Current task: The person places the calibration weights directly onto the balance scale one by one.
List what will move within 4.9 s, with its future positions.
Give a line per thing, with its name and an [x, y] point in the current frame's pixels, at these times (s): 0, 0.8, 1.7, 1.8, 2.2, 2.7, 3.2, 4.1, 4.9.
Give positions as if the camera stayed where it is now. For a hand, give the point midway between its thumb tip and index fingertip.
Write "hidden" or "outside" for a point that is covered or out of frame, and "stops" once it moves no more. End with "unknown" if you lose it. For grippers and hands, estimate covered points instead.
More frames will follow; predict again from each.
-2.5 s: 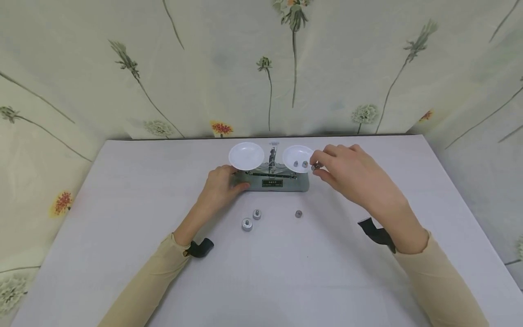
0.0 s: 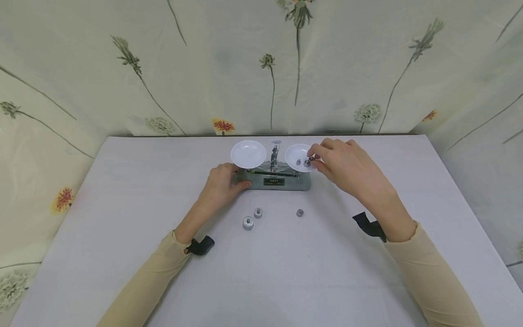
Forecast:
right hand: [322, 163] [320, 170] [312, 192] [311, 194] [311, 196] [309, 200] [310, 204] [307, 211] [307, 213]

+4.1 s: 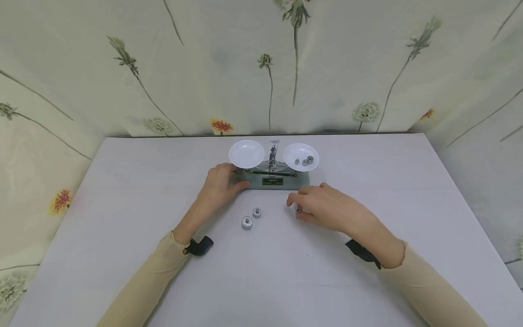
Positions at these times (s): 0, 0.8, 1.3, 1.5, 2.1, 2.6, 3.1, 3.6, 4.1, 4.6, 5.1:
small steel calibration weight: [298, 212] [297, 210] [297, 211] [297, 212] [298, 213] [299, 210] [299, 205] [299, 200] [300, 191] [302, 188] [302, 184]
right hand: [306, 211] [306, 213] [307, 214] [308, 213] [310, 215] [310, 211] [308, 207] [309, 203] [310, 195] [311, 192] [312, 189]

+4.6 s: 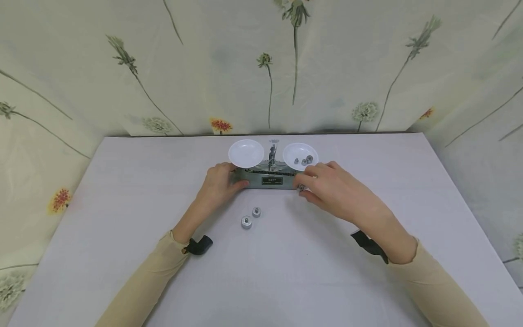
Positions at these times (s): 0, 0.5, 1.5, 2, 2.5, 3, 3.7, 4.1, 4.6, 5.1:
small steel calibration weight: [302, 187] [302, 184] [305, 173] [304, 165] stops
right hand: [310, 192] [311, 189] [315, 178] [312, 170] stops

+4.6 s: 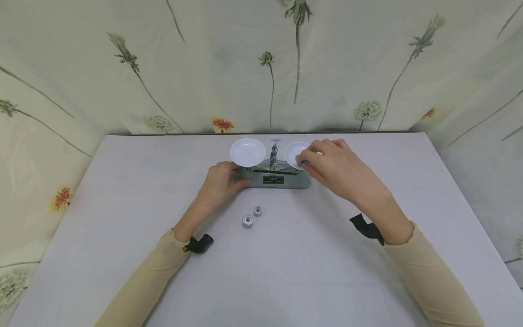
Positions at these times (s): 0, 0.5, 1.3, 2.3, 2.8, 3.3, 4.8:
right hand: [312, 166] [313, 166] [328, 175] [327, 178] [320, 174] [312, 173] [306, 173]

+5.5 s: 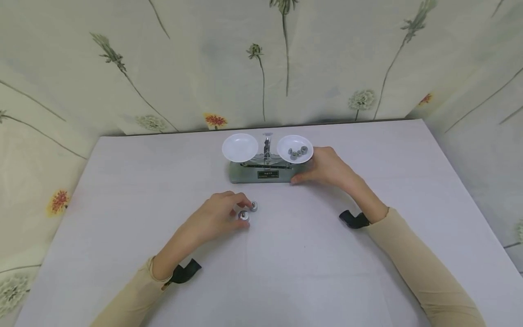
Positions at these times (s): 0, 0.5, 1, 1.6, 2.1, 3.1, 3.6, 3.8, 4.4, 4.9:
large steel calibration weight: [244, 216] [243, 215] [244, 214] [245, 216] [245, 215] [244, 201] [240, 189] [236, 178] [233, 158] [233, 146]
left hand: [260, 215] [266, 210] [267, 210] [260, 218] [260, 219] [259, 203] [256, 191] [254, 182] [251, 163] [252, 151]

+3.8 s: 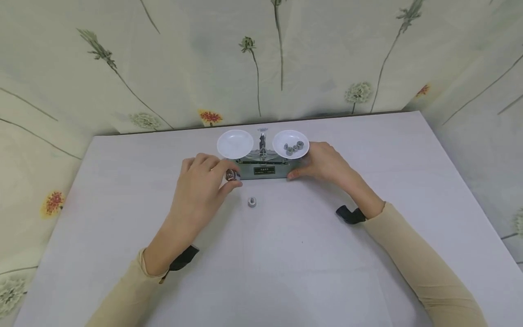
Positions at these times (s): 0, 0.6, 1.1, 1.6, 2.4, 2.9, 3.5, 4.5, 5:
large steel calibration weight: [231, 175] [228, 155] [227, 143] [230, 141] [233, 140] [234, 141] [235, 145] stops
left hand: [249, 179] [246, 160] [246, 148] [249, 146] [252, 145] [251, 146] [251, 149] [250, 150] [252, 159]

